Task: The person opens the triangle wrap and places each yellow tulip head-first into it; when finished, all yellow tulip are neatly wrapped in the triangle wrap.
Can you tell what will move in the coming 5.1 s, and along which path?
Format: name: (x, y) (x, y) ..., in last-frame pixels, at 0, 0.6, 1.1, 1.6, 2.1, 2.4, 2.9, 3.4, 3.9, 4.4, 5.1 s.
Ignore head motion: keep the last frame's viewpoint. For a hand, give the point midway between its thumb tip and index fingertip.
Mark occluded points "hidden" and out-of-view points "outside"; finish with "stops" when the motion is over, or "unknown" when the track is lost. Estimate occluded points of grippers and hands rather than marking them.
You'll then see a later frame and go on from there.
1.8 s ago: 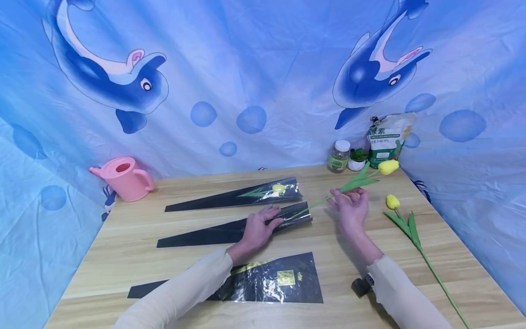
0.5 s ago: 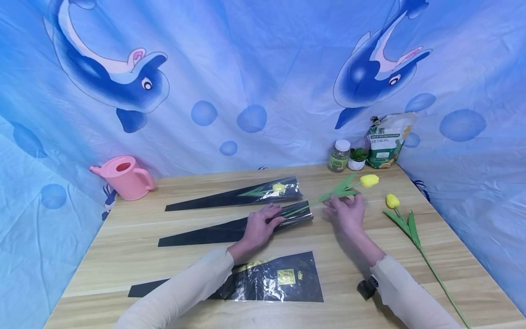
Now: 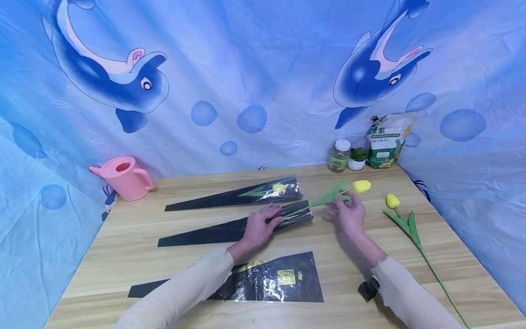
yellow tulip: (323, 200) (315, 206) (307, 212) (302, 215) (300, 217) (298, 216) (297, 217) (296, 218) (292, 218) (284, 219) (277, 220)
right hand: (334, 195) (327, 202) (322, 208) (318, 215) (318, 219) (322, 223) (344, 209) (337, 208) (332, 210) (321, 214) (314, 215)

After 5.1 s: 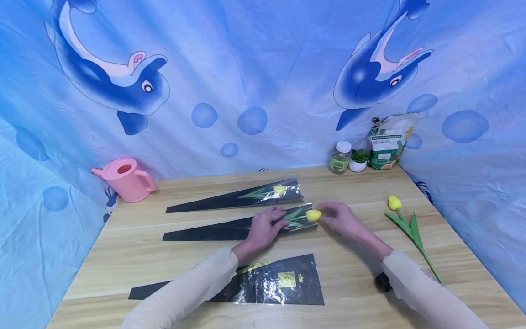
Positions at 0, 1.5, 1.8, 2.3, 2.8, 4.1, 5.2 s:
yellow tulip: (278, 222) (260, 224) (259, 224) stops
black triangular flower sleeve: (243, 284) (243, 284) (243, 284) (243, 284) (243, 284) (245, 271) (246, 269)
left hand: (283, 218) (285, 218) (285, 217) (284, 218) (282, 250) (290, 266) (290, 259)
right hand: (315, 217) (309, 207) (307, 205) (318, 207) (331, 221) (326, 243) (324, 250)

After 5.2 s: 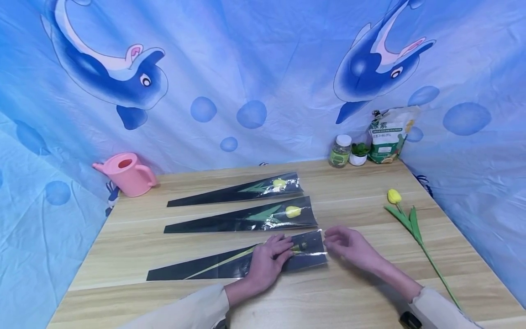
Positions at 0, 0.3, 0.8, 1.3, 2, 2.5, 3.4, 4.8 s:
right hand: (323, 243) (320, 246) (325, 233) (315, 233) (318, 232) (326, 229) (426, 236) (409, 237)

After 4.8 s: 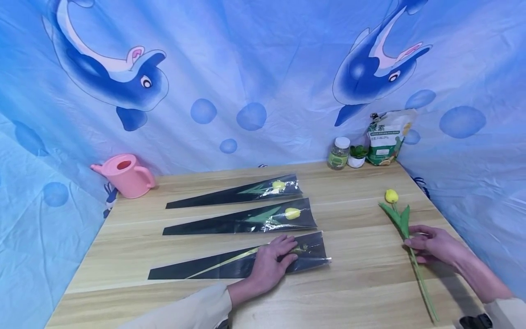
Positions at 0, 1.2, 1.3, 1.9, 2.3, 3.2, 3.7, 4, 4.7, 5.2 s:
yellow tulip: (409, 245) (391, 217) (390, 216) (371, 224) (358, 229) (344, 234) (343, 236) (339, 235) (333, 237) (325, 241)
right hand: (407, 239) (394, 213) (391, 214) (366, 221) (350, 229) (337, 235) (344, 229) (341, 232) (352, 230) (345, 235)

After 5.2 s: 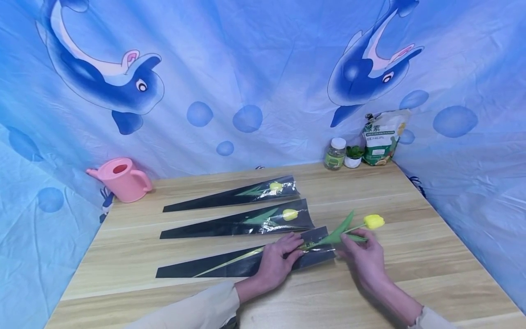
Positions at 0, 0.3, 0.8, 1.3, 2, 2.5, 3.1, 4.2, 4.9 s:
yellow tulip: (323, 241) (322, 242) (319, 243) (309, 249) (306, 250) (306, 251) (305, 251) (282, 255) (271, 256)
right hand: (343, 236) (346, 234) (342, 236) (331, 244) (333, 253) (360, 247) (356, 245) (332, 250) (327, 248)

